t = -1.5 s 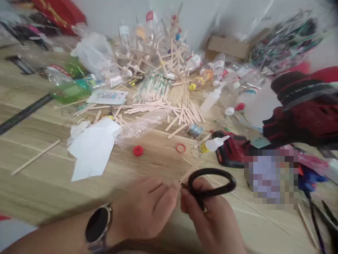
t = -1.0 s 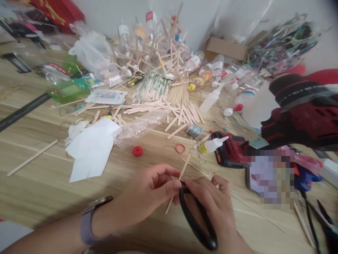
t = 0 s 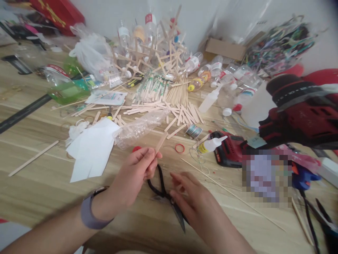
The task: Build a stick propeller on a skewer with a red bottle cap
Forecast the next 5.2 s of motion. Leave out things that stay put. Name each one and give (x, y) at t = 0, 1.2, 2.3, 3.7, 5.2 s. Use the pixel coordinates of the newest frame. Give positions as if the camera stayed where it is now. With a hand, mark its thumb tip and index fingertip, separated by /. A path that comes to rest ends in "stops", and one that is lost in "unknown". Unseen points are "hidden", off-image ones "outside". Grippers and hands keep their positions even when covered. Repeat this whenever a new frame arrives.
black scissors: (169, 197) (175, 204) stops
flat wooden craft stick: (157, 150) (167, 162) (167, 164) (176, 170) (177, 184)
long thin bamboo skewer: (232, 194) (232, 202) (232, 206) (231, 223) (243, 208)
left hand: (159, 147)/(158, 160) (169, 164)/(168, 171) (167, 168)/(164, 176) (171, 181)/(173, 181) (170, 187)/(166, 196)
right hand: (175, 188)/(168, 178) (186, 179)/(180, 176) (188, 182)/(181, 178) (188, 182)/(180, 186) (187, 191)/(177, 200)

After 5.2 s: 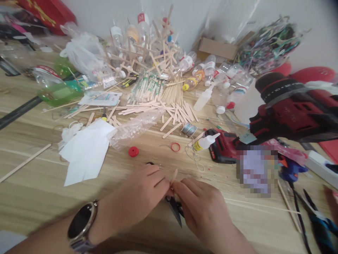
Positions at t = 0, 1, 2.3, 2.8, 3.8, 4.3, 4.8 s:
black scissors: (172, 202) (172, 202) (172, 202) (172, 202) (167, 196) stops
flat wooden craft stick: (173, 182) (169, 194) (206, 87) (191, 99) (159, 122) hidden hidden
long thin bamboo skewer: (235, 202) (231, 198) (214, 150) (154, 179) (130, 152) stops
left hand: (166, 186)/(163, 195) (168, 187)/(164, 198) (145, 142)/(157, 150) (158, 179)/(157, 192) (126, 155)/(124, 154) (169, 131)/(167, 139) (165, 138)/(165, 142)
right hand: (183, 189)/(173, 198) (179, 189)/(171, 194) (212, 174)/(209, 180) (159, 162)/(159, 168) (172, 200)/(168, 196) stops

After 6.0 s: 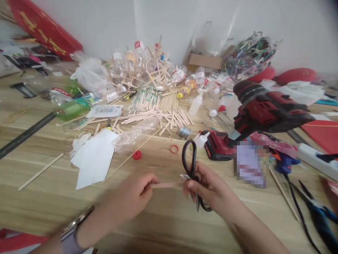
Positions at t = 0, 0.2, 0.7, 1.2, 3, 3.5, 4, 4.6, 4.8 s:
black scissors: (193, 179) (190, 189) (186, 192) (184, 191) (168, 192) (171, 189) (166, 191) (173, 191) (169, 199)
flat wooden craft stick: (168, 185) (169, 196) (166, 196) (169, 196) (164, 195) (165, 195) (165, 195) (163, 195) (167, 179)
left hand: (149, 186)/(158, 188) (152, 193)/(159, 198) (135, 183)/(143, 184) (152, 216)/(163, 206) (153, 223)/(160, 211) (136, 223)/(149, 217) (129, 220)/(141, 224) (128, 187)/(134, 194) (144, 179)/(148, 184)
right hand: (184, 179)/(185, 179) (179, 188)/(185, 189) (179, 190)/(182, 192) (182, 194)/(187, 197) (177, 210)/(170, 201) (179, 209)/(181, 211) (178, 210)/(171, 207) (188, 200)/(180, 200) (189, 191)/(176, 189)

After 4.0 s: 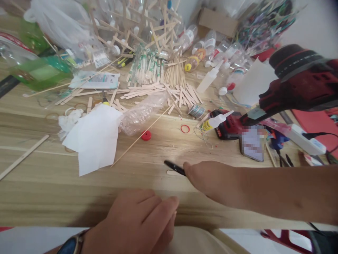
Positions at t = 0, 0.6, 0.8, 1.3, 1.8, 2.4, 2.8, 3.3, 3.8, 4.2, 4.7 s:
black scissors: (181, 170) (190, 170) (193, 179) (203, 176) (206, 169) (200, 171) (196, 168) (202, 173) (199, 171) (200, 168) (200, 168)
flat wooden craft stick: (178, 174) (177, 173) (186, 160) (182, 165) (182, 166) (183, 162) (184, 162) (182, 166) (182, 165) (178, 165) (182, 154)
left hand: (165, 208)/(174, 208) (152, 173)/(157, 178) (169, 163)/(169, 166) (188, 174)/(178, 165) (186, 171)/(182, 178) (186, 170)/(182, 185) (185, 170)/(182, 187) (183, 174)/(183, 188) (181, 177)/(183, 187) (186, 162)/(181, 180) (182, 161)/(177, 178)
right hand: (194, 186)/(187, 183) (204, 176)/(196, 177) (212, 170)/(198, 169) (214, 170)/(203, 173) (198, 169)/(197, 175) (191, 170)/(192, 178) (192, 169)/(192, 173) (189, 169)/(191, 179) (189, 170)/(191, 178) (184, 165)/(187, 180) (184, 165)/(194, 177)

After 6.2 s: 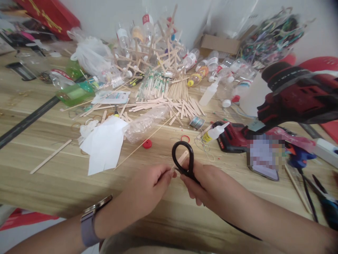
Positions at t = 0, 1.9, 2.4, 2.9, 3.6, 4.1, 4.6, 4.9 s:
black scissors: (191, 176) (192, 189) (192, 192) (190, 180) (196, 180) (193, 175) (191, 178) (186, 188)
right hand: (182, 175)/(184, 188) (186, 179)/(183, 182) (187, 177)/(184, 180) (184, 175)/(183, 179) (183, 174)/(182, 181) (185, 177)/(181, 181) (185, 180)/(182, 181) (184, 179)/(181, 179)

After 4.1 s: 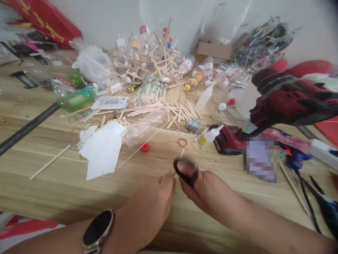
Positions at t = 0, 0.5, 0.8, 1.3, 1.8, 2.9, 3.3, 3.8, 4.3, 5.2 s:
black scissors: (189, 178) (188, 181) (182, 191) (202, 182) (204, 180) (204, 182) (201, 181) (201, 178) (200, 179) (194, 175)
flat wooden craft stick: (178, 166) (177, 167) (177, 169) (183, 167) (191, 172) (185, 165) (183, 166) (183, 167) (183, 168) (179, 166)
left hand: (168, 183)/(173, 186) (164, 184)/(173, 181) (165, 184)/(171, 187) (181, 169)/(179, 191) (189, 176)/(184, 200) (182, 171)/(177, 189) (177, 173)/(176, 186) (178, 173)/(178, 184) (175, 184)/(182, 173) (167, 181)/(174, 181)
right hand: (181, 180)/(177, 184) (181, 183)/(179, 184) (180, 182)/(178, 182) (182, 176)/(190, 186) (189, 184)/(190, 189) (190, 180)/(194, 195) (188, 179)/(191, 188) (192, 176)/(189, 178) (188, 172)/(195, 198) (184, 171)/(186, 188)

